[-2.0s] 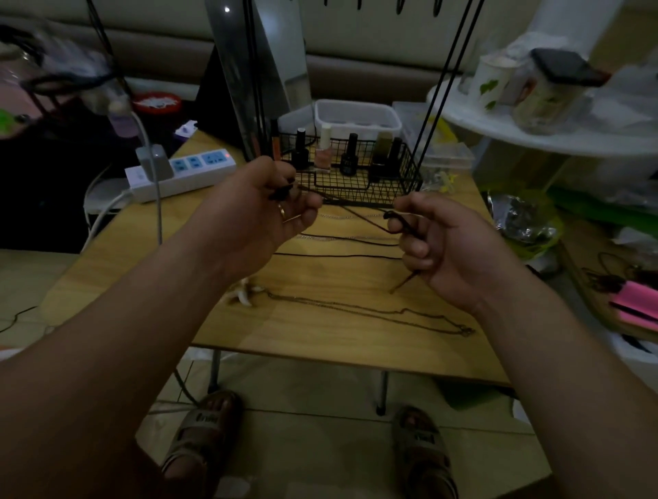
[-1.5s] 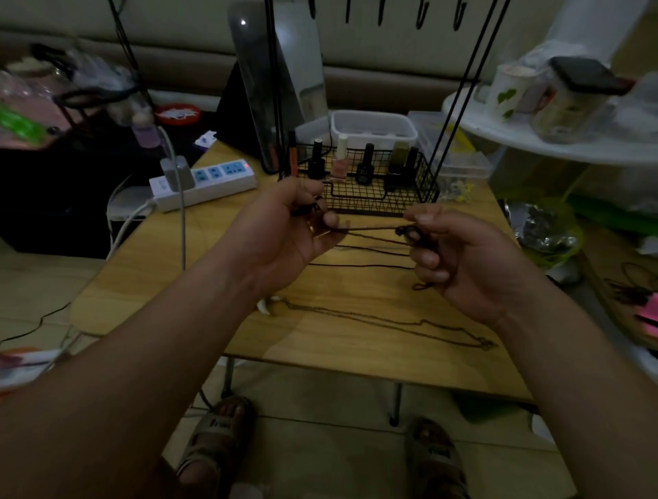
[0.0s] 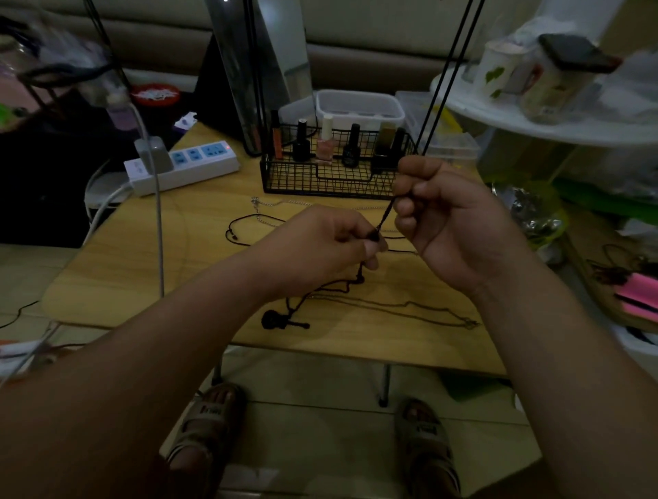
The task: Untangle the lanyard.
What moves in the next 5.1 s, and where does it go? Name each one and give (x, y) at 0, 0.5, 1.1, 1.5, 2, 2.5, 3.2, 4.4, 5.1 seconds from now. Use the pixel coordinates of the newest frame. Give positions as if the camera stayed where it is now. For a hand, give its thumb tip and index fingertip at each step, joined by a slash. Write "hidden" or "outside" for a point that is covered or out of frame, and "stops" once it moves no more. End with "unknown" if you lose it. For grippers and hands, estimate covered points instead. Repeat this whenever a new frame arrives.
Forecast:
black cord lanyard with guitar pendant: (365, 257) (342, 264) (336, 266) (325, 262) (336, 256) (328, 255) (324, 249) (305, 270) (302, 273)
left hand: (371, 246)/(380, 249) (372, 235)/(364, 243) (357, 224)/(353, 237) (357, 221)/(353, 231) (347, 220)/(351, 227) (349, 223)/(348, 226) (343, 209)/(344, 212) (353, 223)/(353, 224) (346, 213)/(349, 224)
right hand: (411, 196)/(400, 169) (368, 217)/(371, 219) (373, 211)/(368, 221) (366, 217)/(369, 222) (373, 211)/(365, 219) (367, 214)/(361, 221) (370, 216)/(360, 197) (371, 209)/(362, 212) (366, 215)/(357, 226)

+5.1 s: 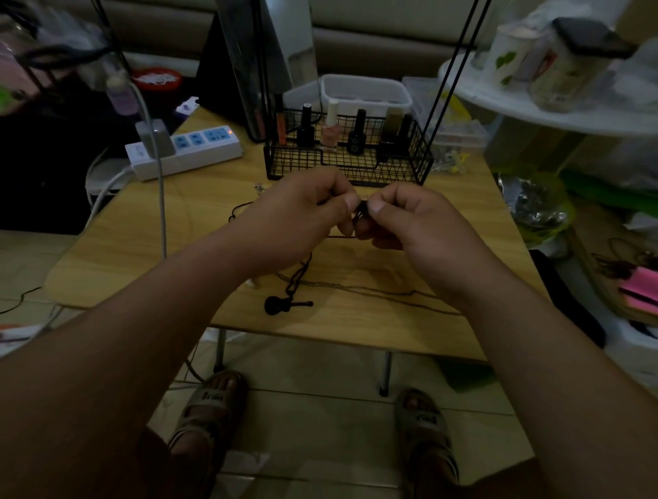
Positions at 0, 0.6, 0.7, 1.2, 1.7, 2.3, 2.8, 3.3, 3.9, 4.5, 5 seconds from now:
black cord lanyard with guitar pendant: (306, 259) (308, 256) (307, 256) (349, 243) (343, 244) (345, 235) (369, 184) (374, 191) (341, 206) stops
left hand: (352, 199)/(354, 211) (350, 198)/(351, 213) (349, 199)/(349, 212) (349, 208)/(345, 209) (346, 211)/(353, 207) (333, 191)/(349, 201) (352, 195)/(353, 200) (366, 203)/(363, 206) (352, 184)/(349, 193) (347, 172)/(353, 185) (344, 170)/(347, 180)
right hand: (372, 202)/(363, 212) (359, 213)/(365, 206) (359, 213)/(365, 207) (358, 212)/(365, 207) (362, 212)/(367, 203) (376, 199)/(373, 187) (397, 182)/(392, 158) (382, 190)/(376, 174) (407, 155)/(392, 149) (393, 177)/(398, 169) (367, 186)/(359, 187)

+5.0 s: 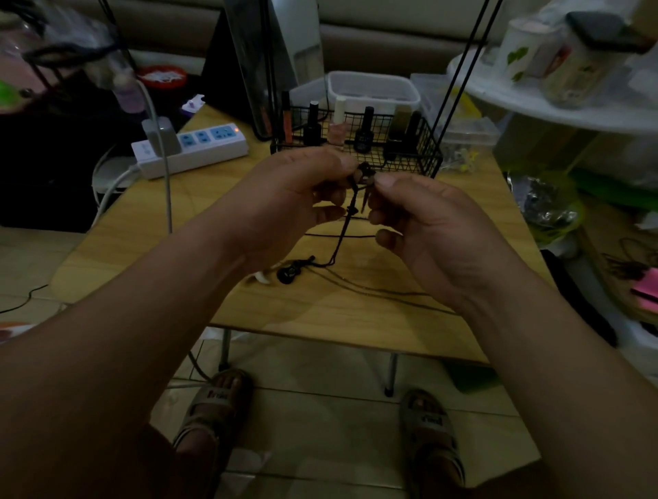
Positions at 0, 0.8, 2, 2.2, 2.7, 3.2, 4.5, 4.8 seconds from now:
black cord lanyard with guitar pendant: (352, 210) (357, 222) (367, 217) (368, 251) (365, 264) (382, 225) (336, 185) (356, 198)
left hand: (353, 168)/(356, 179) (359, 204)/(372, 185) (357, 199)/(354, 201) (367, 214)/(365, 204) (368, 223)/(367, 223) (368, 231)/(372, 236) (318, 188)/(342, 174) (311, 196)/(340, 181)
right hand: (377, 185)/(368, 186) (392, 187)/(398, 186) (389, 188)/(391, 187) (380, 194)/(382, 198) (395, 173)/(389, 173) (469, 111)/(457, 113) (439, 159)/(449, 204) (455, 171)/(452, 194)

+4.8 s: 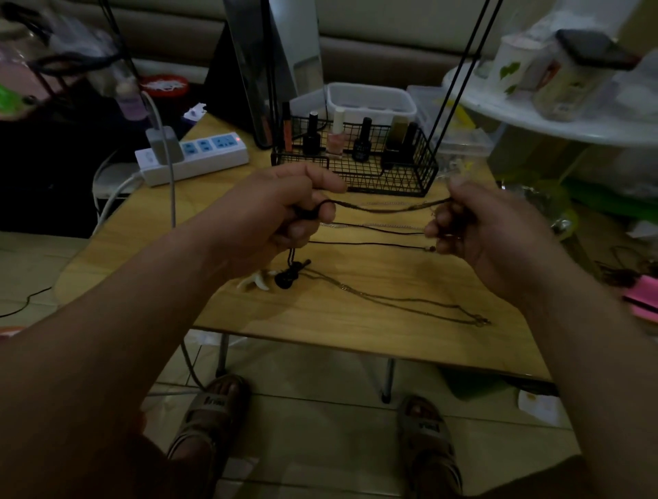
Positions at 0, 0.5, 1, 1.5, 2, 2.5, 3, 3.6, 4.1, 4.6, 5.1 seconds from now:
black cord lanyard with guitar pendant: (355, 207) (364, 223) (371, 214) (371, 203) (372, 206) (374, 206) (366, 203) (365, 206) (366, 210) (362, 219) (362, 220)
left hand: (311, 204)/(339, 190) (346, 218)/(388, 204) (344, 225)/(369, 208) (351, 207)/(359, 215) (358, 215)/(361, 217) (358, 205)/(361, 215) (352, 208)/(354, 218) (333, 194)/(344, 191) (338, 187)/(356, 183) (359, 229)/(358, 228) (353, 212)/(354, 223)
right hand: (450, 181)/(447, 203) (394, 209)/(374, 200) (392, 200)/(391, 214) (395, 202)/(381, 207) (381, 206)/(376, 214) (382, 219)/(391, 206) (391, 213)/(401, 208) (406, 203)/(395, 203) (381, 210)/(375, 215) (365, 216)/(370, 225) (363, 226)/(370, 225)

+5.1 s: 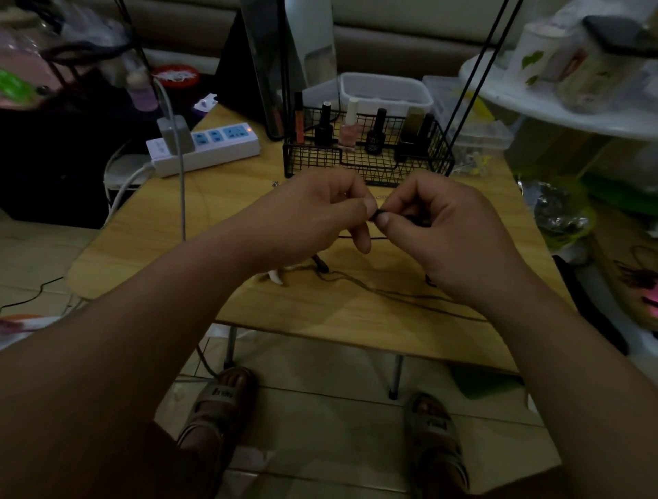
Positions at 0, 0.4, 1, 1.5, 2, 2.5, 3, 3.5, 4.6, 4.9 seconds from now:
black cord lanyard with guitar pendant: (377, 213) (376, 193) (362, 194) (369, 200) (367, 202) (400, 202) (378, 230) (378, 223) (393, 189) (395, 259)
left hand: (368, 205)/(369, 216) (358, 186)/(361, 193) (333, 161)/(338, 173) (326, 164)/(321, 164) (338, 162)/(345, 171) (321, 162)/(348, 171) (328, 155)/(360, 167) (335, 199)/(372, 155) (361, 206)/(362, 218) (320, 222)/(336, 216)
right hand: (378, 220)/(386, 219) (393, 194)/(400, 196) (418, 175)/(417, 218) (423, 166)/(428, 212) (500, 126)/(499, 173) (568, 129)/(568, 150) (454, 156)/(441, 157) (380, 197)/(372, 203) (433, 158)/(436, 170) (500, 148)/(497, 145)

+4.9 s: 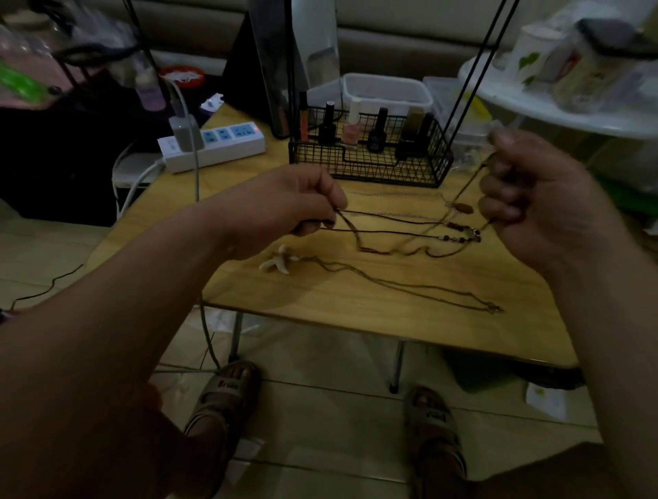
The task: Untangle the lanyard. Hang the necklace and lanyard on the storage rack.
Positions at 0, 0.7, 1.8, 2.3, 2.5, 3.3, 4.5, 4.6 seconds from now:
black cord lanyard with guitar pendant: (396, 250) (384, 211) (403, 238) (410, 255) (409, 242) (378, 239) (333, 201) (338, 208)
left hand: (325, 214)/(340, 209) (267, 200)/(277, 189) (270, 227)/(289, 211) (295, 217)/(305, 188) (406, 212)/(407, 173) (382, 167)/(385, 192) (260, 103)/(266, 111) (262, 79)/(262, 93)
right hand: (494, 144)/(492, 142) (530, 201)/(528, 176) (525, 214)/(524, 198) (497, 188)/(495, 170) (435, 181)/(435, 163) (419, 197)/(414, 192) (501, 107)/(476, 150) (513, 70)/(499, 127)

